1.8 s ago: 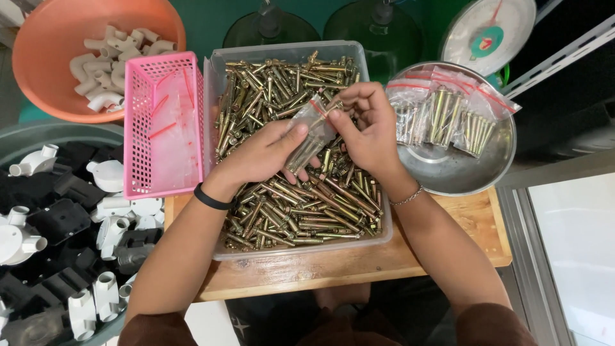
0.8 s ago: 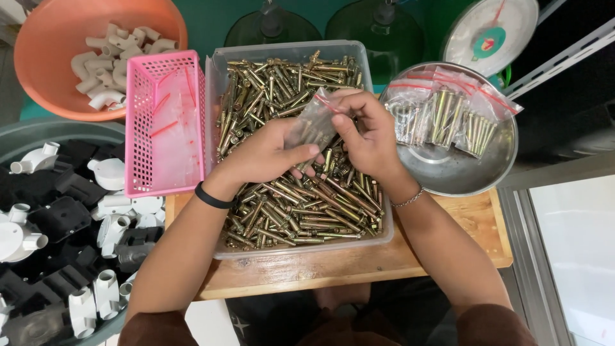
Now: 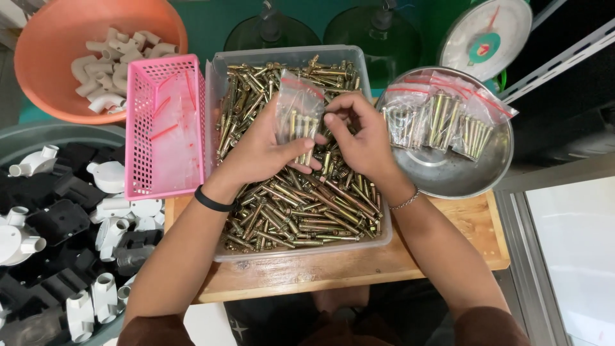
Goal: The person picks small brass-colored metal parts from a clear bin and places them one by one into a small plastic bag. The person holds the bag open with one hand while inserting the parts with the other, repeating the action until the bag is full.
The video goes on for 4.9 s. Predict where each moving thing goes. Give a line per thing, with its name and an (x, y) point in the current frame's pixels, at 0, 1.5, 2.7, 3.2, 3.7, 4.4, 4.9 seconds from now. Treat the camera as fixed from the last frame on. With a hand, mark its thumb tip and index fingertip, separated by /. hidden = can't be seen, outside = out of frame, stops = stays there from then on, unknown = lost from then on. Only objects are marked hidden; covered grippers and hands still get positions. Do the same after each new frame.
small clear zip bag with red seal: (299, 115) (263, 91) (274, 96) (279, 103) (291, 108) stops
brass anchor bolt: hidden hidden (322, 138) (314, 126) stops
left hand: (313, 141)/(315, 103) (289, 115)/(289, 104) (294, 120)/(295, 110) (296, 125)/(304, 112) (305, 132)/(315, 114) (304, 138)/(308, 114) (302, 136)/(307, 112)
right hand: (328, 113)/(327, 107) (315, 134)/(316, 131) (316, 141)/(327, 132) (314, 133)/(312, 128) (315, 140)/(311, 131) (311, 134)/(308, 119) (317, 133)/(314, 121)

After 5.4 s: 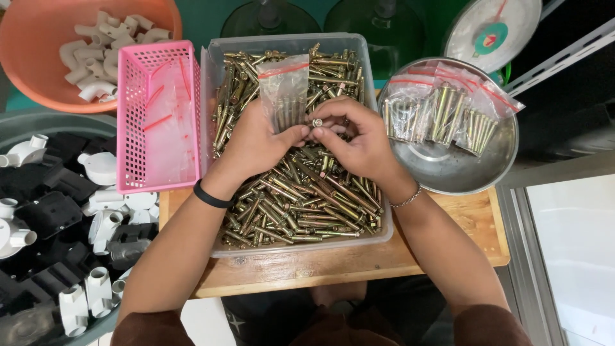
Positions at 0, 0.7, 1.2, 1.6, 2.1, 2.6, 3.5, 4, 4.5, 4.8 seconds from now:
small clear zip bag with red seal: (284, 95) (286, 98) (285, 97) (286, 97) (287, 98) (288, 100) (293, 105) (283, 100) stops
brass anchor bolt: (317, 123) (316, 126) (318, 123) (318, 123) (320, 124) (323, 124) (330, 121) (321, 115) stops
left hand: (301, 124)/(305, 101) (301, 126)/(302, 99) (302, 126)/(304, 102) (302, 131)/(309, 109) (300, 129)/(306, 110) (302, 132)/(307, 110) (310, 115)/(322, 123) (300, 105)/(311, 103) stops
right hand: (316, 128)/(313, 116) (319, 129)/(314, 116) (320, 127)/(317, 115) (321, 126)/(315, 113) (316, 130)/(318, 117) (317, 129)/(319, 117) (313, 123)/(315, 112) (319, 115)/(314, 113) stops

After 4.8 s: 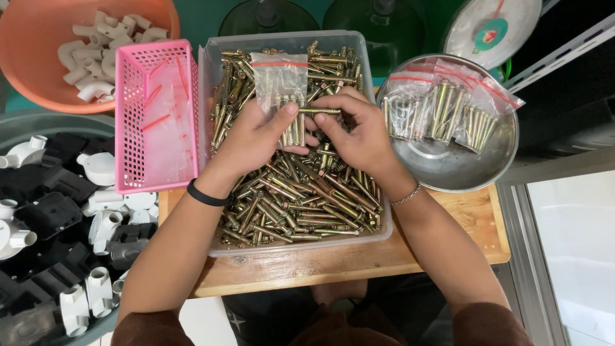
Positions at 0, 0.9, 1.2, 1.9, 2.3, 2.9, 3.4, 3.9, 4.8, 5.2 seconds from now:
left hand: (296, 106)/(310, 102) (293, 104)/(308, 100) (295, 107)/(308, 104) (295, 109)/(308, 100) (298, 113)/(308, 104) (292, 102)/(312, 109) (298, 106)/(312, 104) (291, 101)/(308, 103) (286, 93)/(309, 109) (285, 93)/(308, 106)
right hand: (317, 113)/(313, 103) (322, 107)/(315, 103) (321, 108)/(316, 101) (323, 107)/(316, 102) (320, 111)/(320, 104) (319, 117)/(329, 109) (312, 120)/(311, 107) (319, 112)/(316, 104) (327, 104)/(323, 94) (326, 106)/(324, 95)

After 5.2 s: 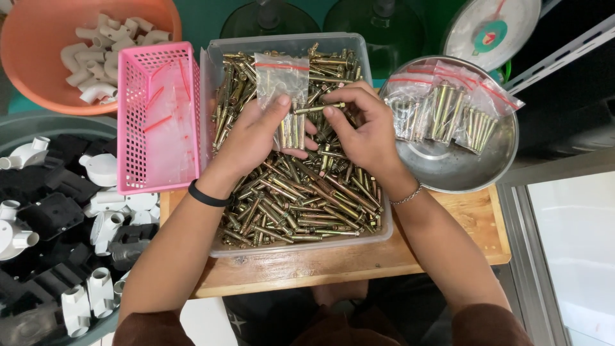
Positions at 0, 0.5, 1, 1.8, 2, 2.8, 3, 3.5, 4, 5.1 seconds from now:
brass anchor bolt: (319, 108) (317, 108) (319, 111) (321, 111) (321, 113) (315, 116) (315, 117) (322, 120) (321, 120) (325, 112)
left hand: (286, 94)/(309, 108) (289, 97)/(309, 108) (296, 109)/(311, 109) (294, 107)/(311, 110) (296, 111)/(311, 111) stops
right hand: (326, 107)/(325, 97) (324, 109)/(318, 100) (321, 114)/(319, 103) (320, 111)/(315, 104) (319, 115)/(316, 105) (316, 120)/(316, 113) (316, 121)/(316, 113) (315, 120)/(319, 115) (314, 121)/(322, 117) (319, 116)/(316, 107)

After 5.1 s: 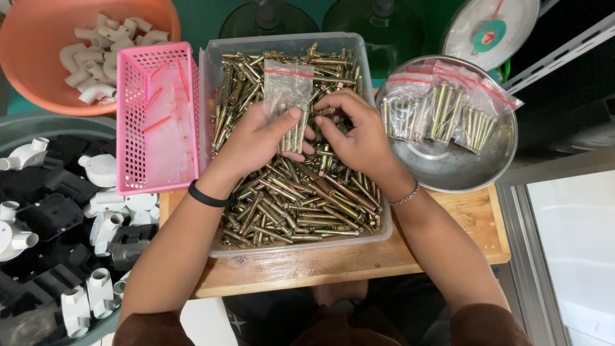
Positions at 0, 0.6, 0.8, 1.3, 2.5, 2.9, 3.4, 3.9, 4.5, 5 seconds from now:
small clear zip bag with red seal: (288, 106) (292, 109) (302, 119) (307, 129) (307, 137) (309, 137) (311, 125) (311, 125) (261, 80) (244, 66)
brass anchor bolt: (324, 111) (329, 97) (336, 99) (330, 109) (316, 126) hidden hidden hidden hidden hidden
left hand: (297, 111)/(310, 112) (290, 103)/(314, 110) (300, 113)/(323, 125) (305, 124)/(323, 135) (310, 121)/(331, 138) (305, 156)/(330, 134) (309, 140)/(325, 134) (310, 135)/(332, 134) (287, 104)/(291, 94) (274, 90)/(274, 80)
right hand: (319, 116)/(316, 107) (340, 98)/(323, 88) (343, 97)/(338, 91) (349, 98)/(331, 100) (315, 119)/(315, 112) (321, 116)/(315, 113) (329, 108)/(331, 94) (346, 94)/(351, 74) (297, 160)/(299, 141) (310, 147)/(309, 137)

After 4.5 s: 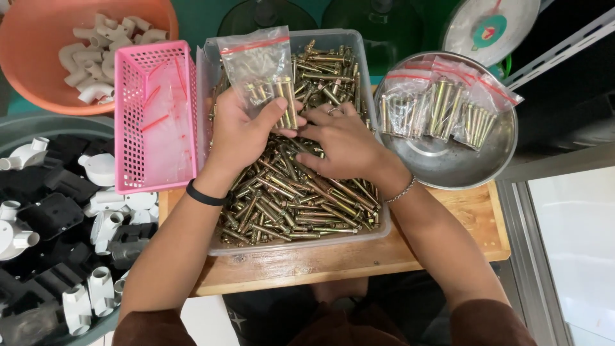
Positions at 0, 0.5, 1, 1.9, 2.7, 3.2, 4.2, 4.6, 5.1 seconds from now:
small clear zip bag with red seal: (259, 79) (242, 65) (252, 67) (249, 73) (273, 93) (281, 100) stops
left hand: (286, 103)/(289, 92) (272, 88)/(272, 79) (283, 88)/(281, 82) (276, 91)/(270, 79) (286, 112)/(296, 99) (289, 116)/(303, 100) (300, 142)/(301, 114) (296, 137)/(297, 110) (297, 137)/(296, 108)
right hand: (297, 158)/(299, 139) (309, 146)/(308, 136) (295, 139)/(283, 129) (312, 137)/(310, 105) (306, 138)/(309, 131) (307, 138)/(306, 130) (306, 139)/(308, 117) (313, 129)/(307, 117) (314, 128)/(302, 119)

